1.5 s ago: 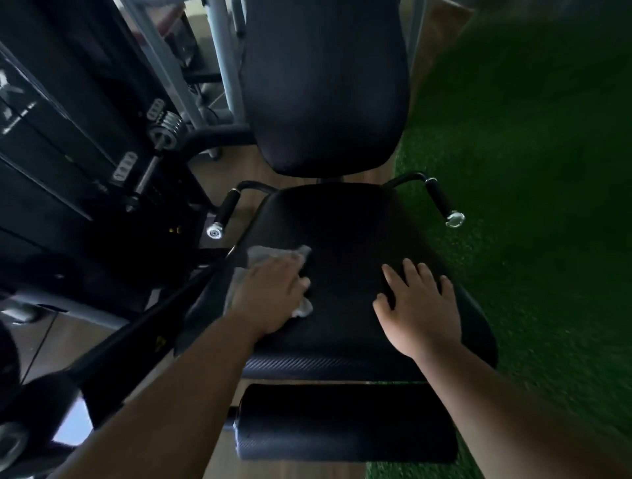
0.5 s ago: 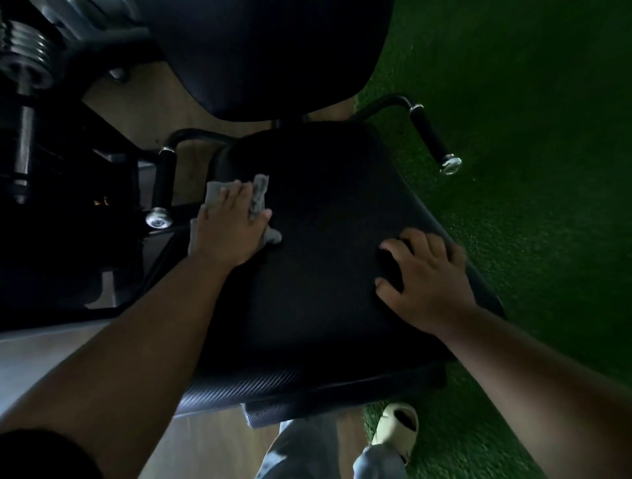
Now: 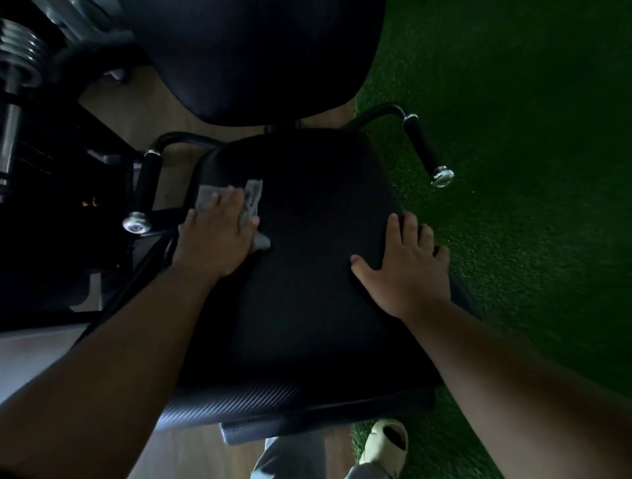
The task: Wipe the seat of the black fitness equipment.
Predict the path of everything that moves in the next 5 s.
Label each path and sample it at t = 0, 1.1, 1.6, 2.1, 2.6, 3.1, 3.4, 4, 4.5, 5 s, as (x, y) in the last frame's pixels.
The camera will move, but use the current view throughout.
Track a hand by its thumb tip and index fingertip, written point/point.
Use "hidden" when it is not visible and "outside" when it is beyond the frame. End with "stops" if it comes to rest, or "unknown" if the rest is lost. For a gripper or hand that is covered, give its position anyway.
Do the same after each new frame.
gray cleaning cloth: (227, 215) (339, 244) (389, 239) (369, 182) (355, 161) (312, 158) (260, 152) (201, 225) (227, 309) outside
left hand: (254, 212)/(239, 186) (236, 222)/(229, 199) (226, 222)/(202, 195) (226, 211)/(202, 184) (226, 210)/(201, 183) (227, 210)/(200, 181) (225, 209)/(179, 190) (175, 285)/(139, 268) (141, 355)/(118, 343) outside
right hand: (354, 254)/(397, 212) (330, 238)/(354, 194) (371, 223)/(381, 197) (350, 177)/(366, 164) (337, 152)/(342, 135) (291, 155)/(289, 133) (232, 150)/(234, 134) (172, 239)/(162, 227) (206, 331)/(177, 305) outside

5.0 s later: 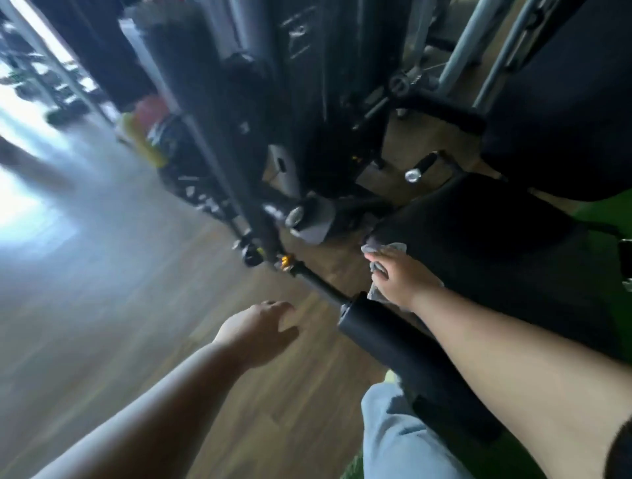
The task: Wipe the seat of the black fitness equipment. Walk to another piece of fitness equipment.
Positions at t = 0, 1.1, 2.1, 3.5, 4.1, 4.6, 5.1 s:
gray cleaning cloth: (387, 271) outside outside outside outside outside outside
left hand: (292, 332)/(286, 313) outside outside outside outside outside outside
right hand: (366, 276)/(357, 263) outside outside outside outside outside outside

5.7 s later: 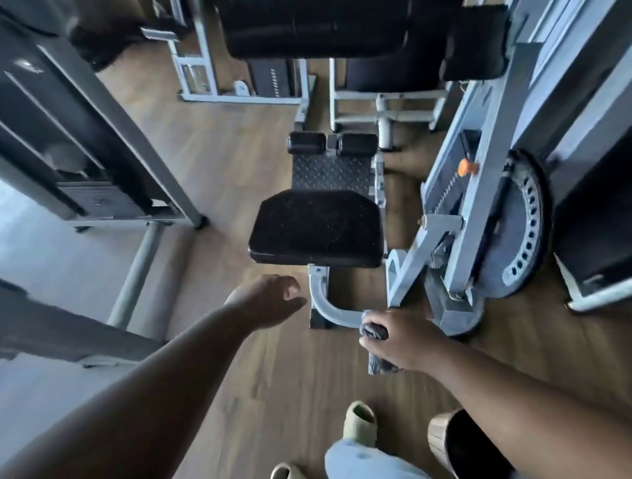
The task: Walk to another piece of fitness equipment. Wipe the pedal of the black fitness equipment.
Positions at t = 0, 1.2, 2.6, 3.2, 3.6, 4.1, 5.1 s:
gray cleaning cloth: (379, 350) (349, 241) (338, 247) (349, 250) (343, 251) (347, 245) (299, 250)
left hand: (305, 295)/(300, 290) (309, 239)/(306, 229) (309, 239)/(307, 227) (309, 239)/(307, 227) (309, 239)/(307, 227) (309, 239)/(307, 227) (266, 237)/(270, 235)
right hand: (361, 339)/(370, 341) (339, 240)/(344, 230) (327, 240)/(323, 233) (343, 243)/(336, 234) (336, 245)/(328, 235) (339, 236)/(336, 228) (283, 254)/(290, 246)

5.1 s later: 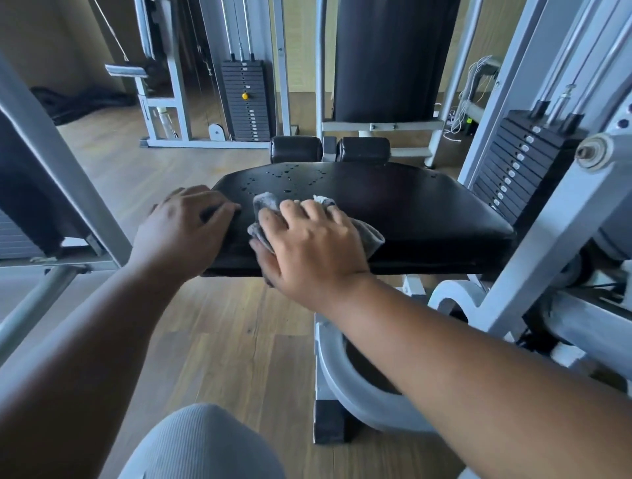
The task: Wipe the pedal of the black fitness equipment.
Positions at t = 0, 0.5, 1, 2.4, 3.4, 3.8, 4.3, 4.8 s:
gray cleaning cloth: (308, 235) (456, 233) (322, 233) (195, 247) (236, 203) (225, 197) (255, 161) (242, 171)
right hand: (269, 242)/(286, 228) (453, 211)/(461, 218) (263, 223)/(278, 224) (372, 208)/(363, 217) (363, 209)/(369, 195) (360, 203)/(364, 186) (353, 210)/(366, 194) (354, 210)/(367, 195)

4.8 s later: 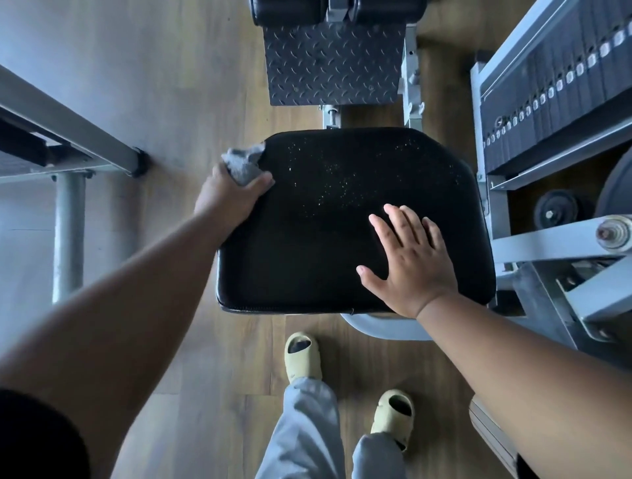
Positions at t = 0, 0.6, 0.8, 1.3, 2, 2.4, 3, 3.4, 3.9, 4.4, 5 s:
gray cleaning cloth: (242, 170) (243, 175) (256, 211) (305, 208) (343, 224) (333, 213) (377, 157) (348, 155) (394, 163) (438, 197) (330, 177)
left hand: (274, 172)/(240, 169) (267, 187)/(234, 174) (302, 219)/(275, 179) (337, 230)/(324, 177) (365, 200)/(351, 186) (274, 189)/(269, 161) (270, 183)/(267, 152) (269, 183)/(257, 149) stops
right hand: (363, 263)/(379, 216) (363, 262)/(377, 216) (363, 263)/(377, 216) (365, 262)/(378, 217) (410, 226)/(412, 196) (312, 200)/(315, 168) (357, 148)/(368, 131) (339, 146)/(343, 122) (389, 154)/(391, 130) (435, 184)/(461, 160) (325, 172)/(320, 144)

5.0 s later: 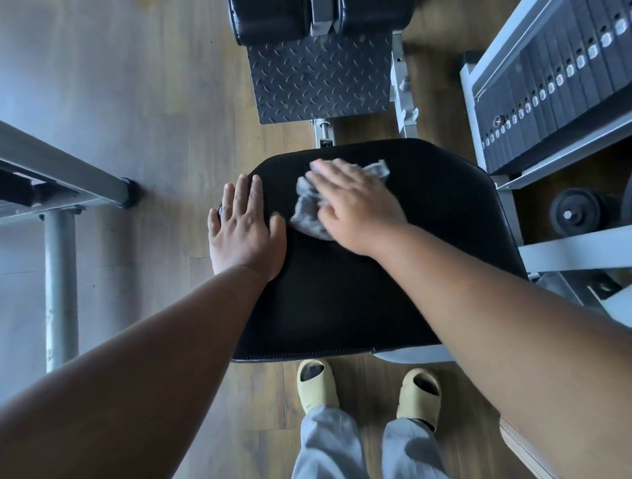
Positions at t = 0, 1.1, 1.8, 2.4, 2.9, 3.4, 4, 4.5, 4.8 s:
gray cleaning cloth: (334, 200) (380, 182) (459, 221) (428, 173) (466, 264) (430, 277) (330, 184) (284, 192) (245, 238)
left hand: (270, 215)/(252, 176) (263, 214)/(245, 174) (261, 214)/(246, 175) (264, 213)/(248, 173) (263, 213)/(248, 175) (263, 212)/(247, 174) (245, 271)/(212, 236) (230, 280)/(221, 261) (228, 289)/(219, 270)
right hand: (328, 195)/(320, 165) (368, 179)/(394, 145) (466, 204)/(488, 173) (431, 166)/(452, 151) (465, 264)/(509, 232) (427, 266)/(439, 220) (308, 177)/(321, 141) (274, 189)/(266, 160) (244, 244)/(232, 207)

